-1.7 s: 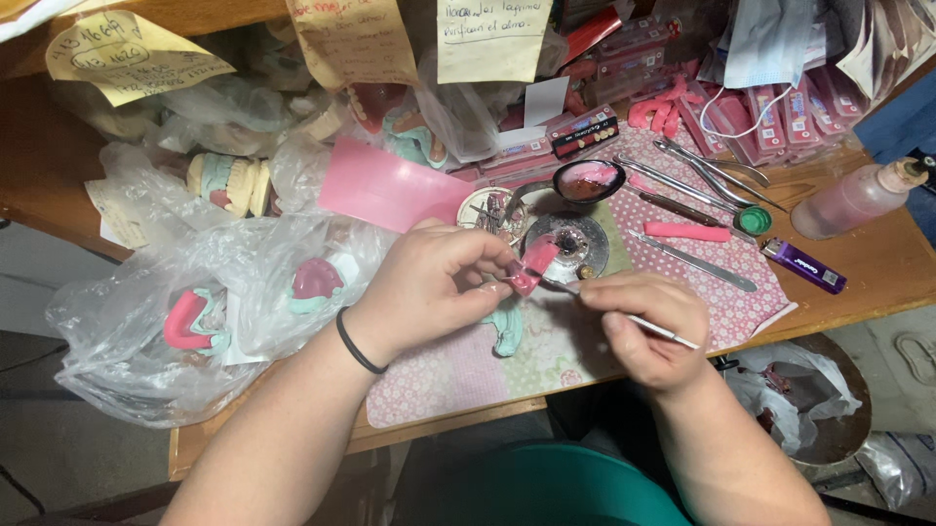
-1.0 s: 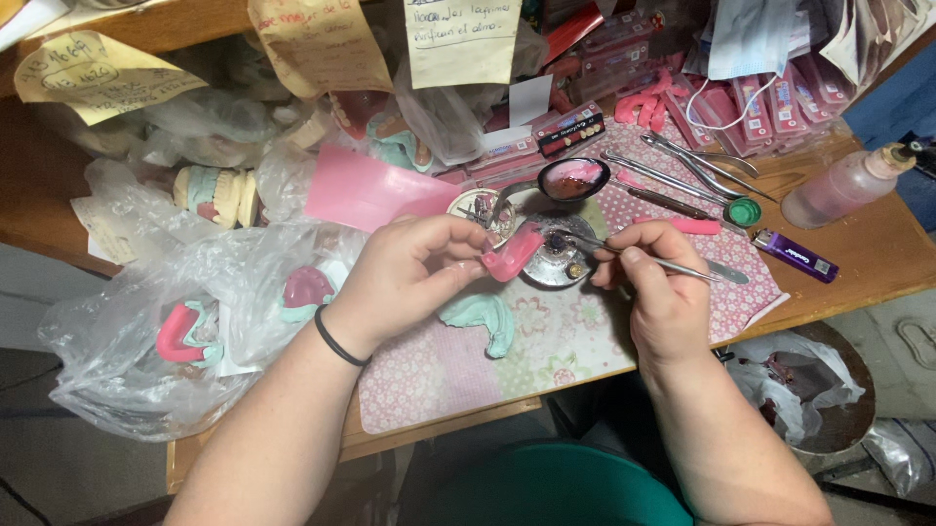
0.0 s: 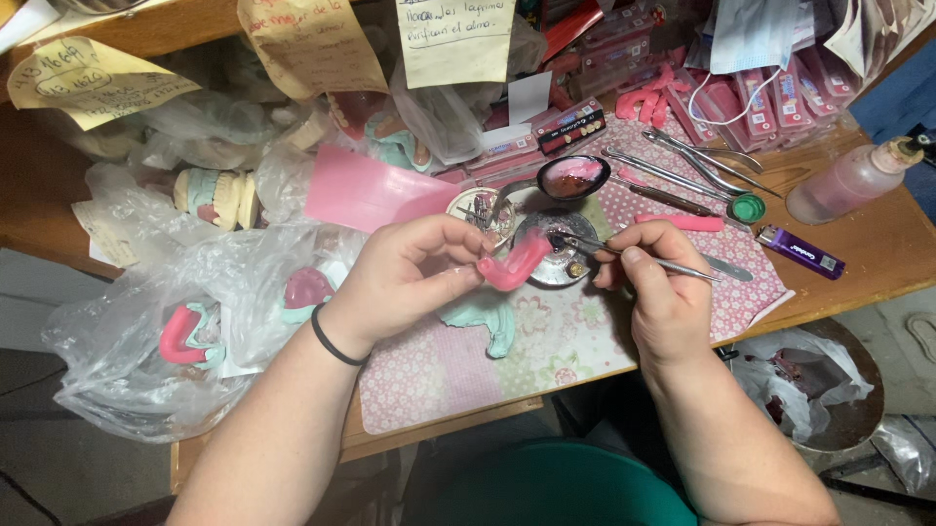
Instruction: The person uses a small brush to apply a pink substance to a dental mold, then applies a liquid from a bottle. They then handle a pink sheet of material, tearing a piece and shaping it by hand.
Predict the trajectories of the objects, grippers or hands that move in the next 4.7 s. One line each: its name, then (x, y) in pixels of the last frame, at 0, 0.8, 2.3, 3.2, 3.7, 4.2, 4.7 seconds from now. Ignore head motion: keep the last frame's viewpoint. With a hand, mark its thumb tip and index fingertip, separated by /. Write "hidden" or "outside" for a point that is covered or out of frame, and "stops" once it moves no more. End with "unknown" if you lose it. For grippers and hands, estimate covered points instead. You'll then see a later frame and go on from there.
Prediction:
thin metal wax spatula: (638, 257) (639, 257) (573, 330) (589, 321) (590, 325) stops
left hand: (482, 277)/(488, 250) (477, 283)/(488, 262) stops
right hand: (623, 253)/(613, 245) (624, 253)/(615, 247) (573, 351)/(547, 319) (576, 327)/(553, 304) (575, 328)/(554, 307) (576, 328)/(553, 312) (583, 329)/(562, 314)

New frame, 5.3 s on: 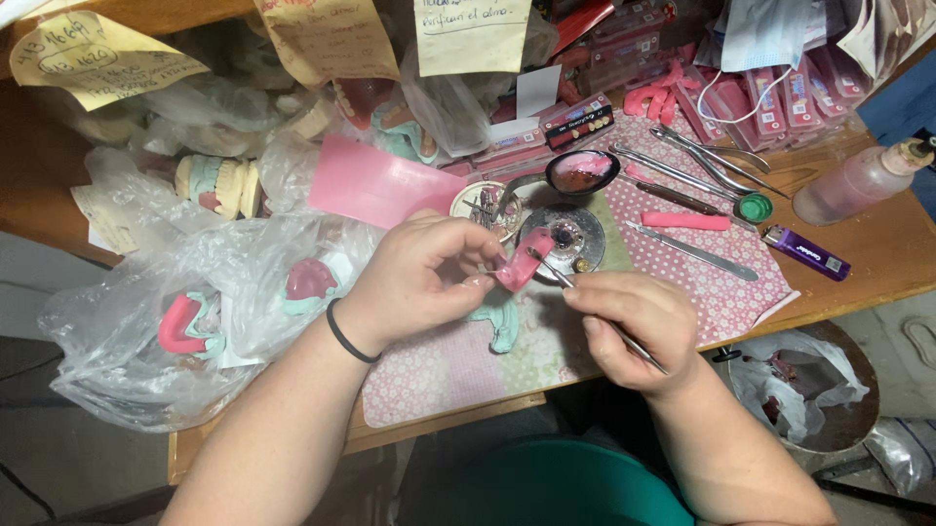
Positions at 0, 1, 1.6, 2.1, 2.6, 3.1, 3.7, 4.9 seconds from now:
pink U-shaped wax rim: (525, 260) (524, 257) (526, 259) (523, 264) (519, 259) (518, 257) (503, 235) (470, 338)
mint green dental cast: (502, 320) (502, 320) (502, 320) (502, 320) (502, 320) (502, 320) (502, 320) (473, 314)
thin metal wax spatula: (597, 311) (572, 323) (568, 328) (574, 314) (653, 230) (664, 227) (648, 263) (652, 270)
left hand: (491, 279)/(499, 261) (486, 276)/(499, 257) (490, 280)/(501, 259) (489, 280)/(500, 262) (485, 280)/(495, 256) (488, 279)/(494, 254) (482, 274)/(477, 254) (441, 365)/(447, 347)
right hand: (588, 319)/(568, 300) (570, 331)/(555, 319) (564, 341)/(545, 318) (571, 321)/(552, 305) (635, 236)/(640, 213) (651, 233)/(658, 210) (661, 270)/(653, 261) (498, 337)/(484, 286)

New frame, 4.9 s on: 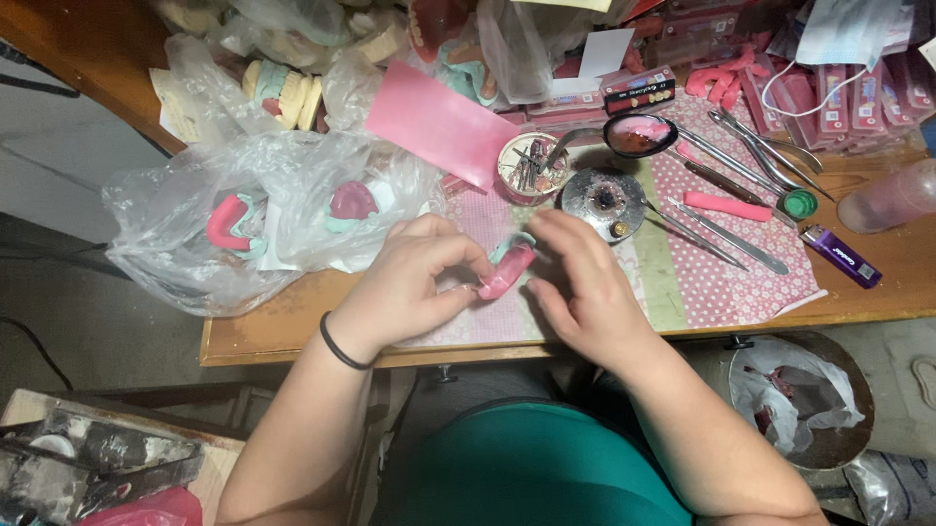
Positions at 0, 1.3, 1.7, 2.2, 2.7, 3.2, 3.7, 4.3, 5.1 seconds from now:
pink U-shaped wax rim: (506, 272) (489, 275) (495, 277) (497, 276) (499, 273) (497, 271) (491, 271) (508, 287) (500, 241)
mint green dental cast: (515, 247) (487, 266) (496, 263) (502, 262) (500, 261) (493, 258) (490, 260) (511, 269) (507, 218)
plastic torch bottle with pink liquid: (889, 199) (889, 199) (889, 199) (889, 199) (889, 199) (889, 199) (889, 199) (889, 199) (913, 199)
left hand: (473, 292)/(483, 276) (481, 299)/(472, 228) (481, 287)/(485, 250) (489, 288)/(483, 266) (487, 285)/(487, 272) (485, 281)/(487, 272) (489, 294)/(480, 241) (528, 306)/(489, 230) (516, 260)/(466, 188)
right hand: (532, 276)/(530, 222) (518, 282)/(511, 223) (527, 278)/(522, 219) (529, 276)/(522, 226) (518, 280)/(508, 233) (515, 275)/(511, 250) (513, 278)/(508, 242) (556, 270)/(551, 245) (846, 205)/outside

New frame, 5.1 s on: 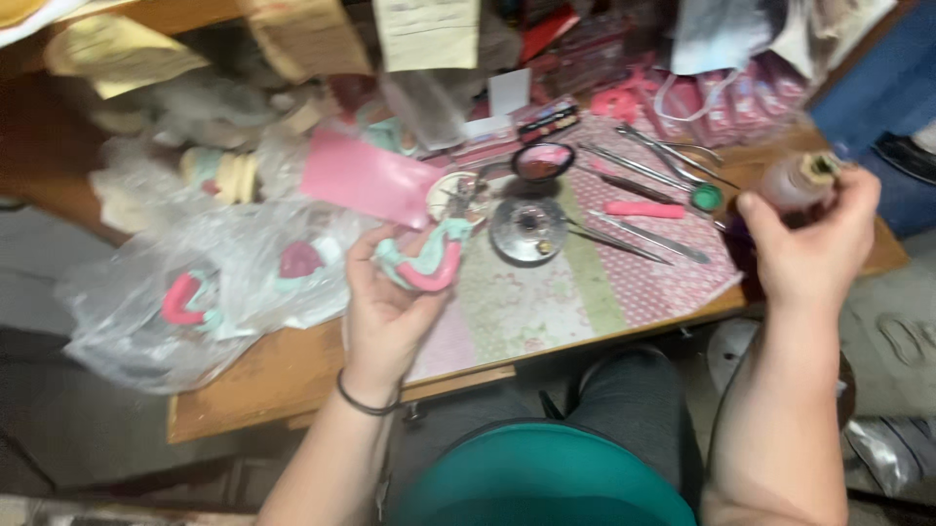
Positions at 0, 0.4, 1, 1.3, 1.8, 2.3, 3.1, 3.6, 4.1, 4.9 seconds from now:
pink U-shaped wax rim: (433, 275) (447, 277) (459, 274) (456, 278) (446, 270) (445, 270) (434, 266) (431, 267) (454, 277) (458, 277)
mint green dental cast: (424, 256) (436, 258) (448, 254) (446, 256) (435, 252) (432, 251) (427, 251) (431, 255) (445, 255) (449, 254)
plastic torch bottle with pink liquid: (799, 184) (518, 301) (506, 305) (520, 288) (483, 318) (484, 316) (482, 312) (497, 301) (512, 289) (496, 310)
left hand: (451, 290)/(394, 231) (450, 295)/(393, 236) (444, 296)/(414, 233) (450, 297)/(403, 233) (456, 289)/(396, 230) (459, 289)/(392, 229) (451, 286)/(390, 228) (442, 289)/(397, 220) (452, 293)/(398, 226) (437, 296)/(410, 242)
right hand: (750, 196)/(823, 178) (502, 329)/(533, 265) (496, 328)/(520, 276) (506, 309)/(536, 258) (476, 336)/(496, 288) (477, 330)/(501, 288) (477, 325)/(500, 287) (493, 317)/(517, 278) (501, 313)/(534, 257) (489, 343)/(516, 276)

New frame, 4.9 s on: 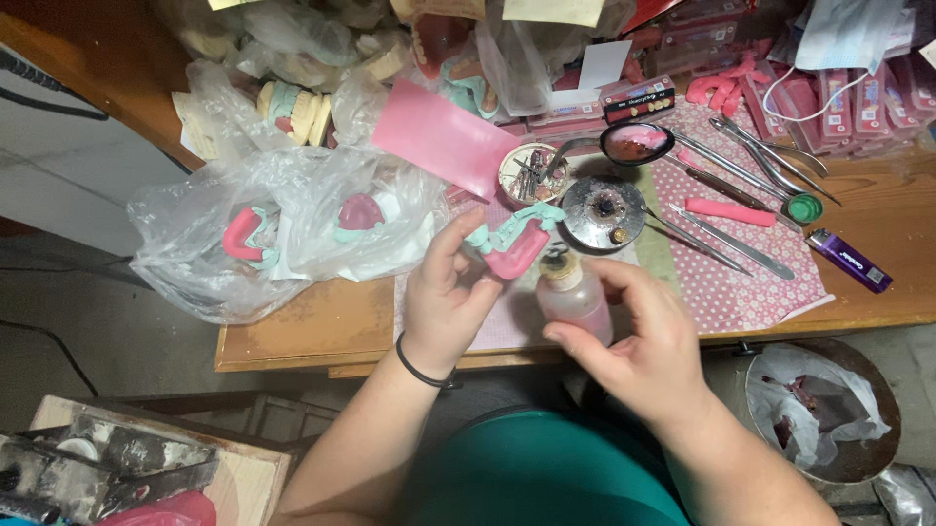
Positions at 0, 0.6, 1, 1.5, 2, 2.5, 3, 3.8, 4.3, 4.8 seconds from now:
pink U-shaped wax rim: (516, 257) (511, 259) (511, 257) (508, 249) (500, 247) (497, 249) (483, 247) (477, 229) (405, 243) (364, 238)
mint green dental cast: (510, 232) (504, 233) (502, 231) (500, 230) (500, 230) (488, 232) (477, 233) (475, 217) (405, 229) (346, 215)
plastic torch bottle with pink liquid: (572, 297) (569, 301) (585, 288) (564, 299) (582, 275) (537, 301) (642, 269) (892, 212) stops
left hand: (490, 274)/(473, 215) (487, 272)/(455, 212) (498, 275)/(458, 206) (515, 275)/(458, 194) (510, 269)/(458, 187) (509, 272)/(455, 200) (501, 265)/(441, 198) (483, 250)/(471, 203) (413, 263)/(395, 219) (385, 269)/(357, 214)
right hand: (546, 329)/(585, 264) (544, 325)/(583, 269) (559, 313)/(608, 260) (540, 326)/(580, 276) (556, 294)/(604, 250) (514, 323)/(554, 274) (612, 289)/(673, 246) unknown

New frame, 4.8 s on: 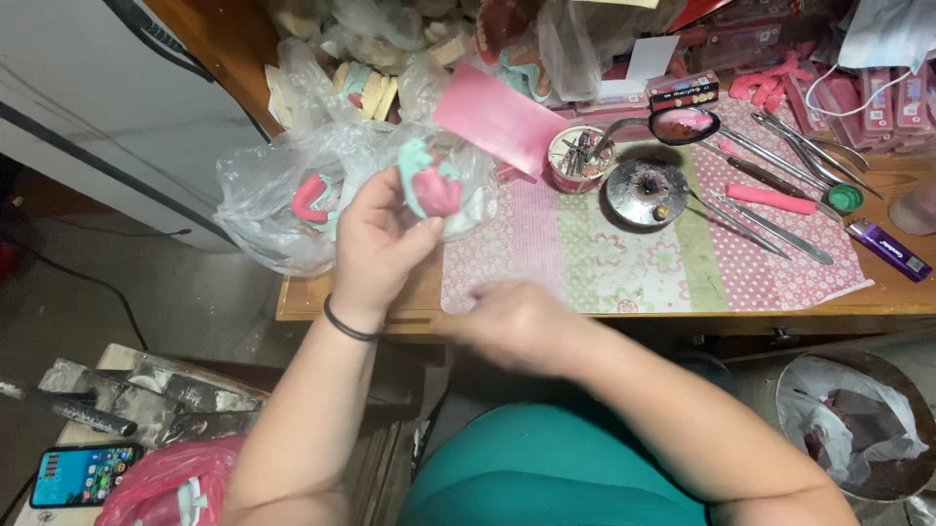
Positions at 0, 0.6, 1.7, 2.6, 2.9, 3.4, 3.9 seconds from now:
mint green dental cast: (421, 172) (530, 231) (517, 236) (526, 233) stops
left hand: (453, 222)/(431, 171) (523, 260)/(522, 218) (483, 255)/(507, 248) (635, 128)/(618, 129) (698, 101)/(655, 104) (623, 113)/(591, 104) (526, 264)/(536, 216)
right hand: (467, 333)/(442, 320) (579, 223)/(564, 217) (578, 249)/(538, 234) (589, 240)/(559, 234) (593, 252)/(561, 236) (595, 247)/(562, 234) (593, 234)/(567, 229)

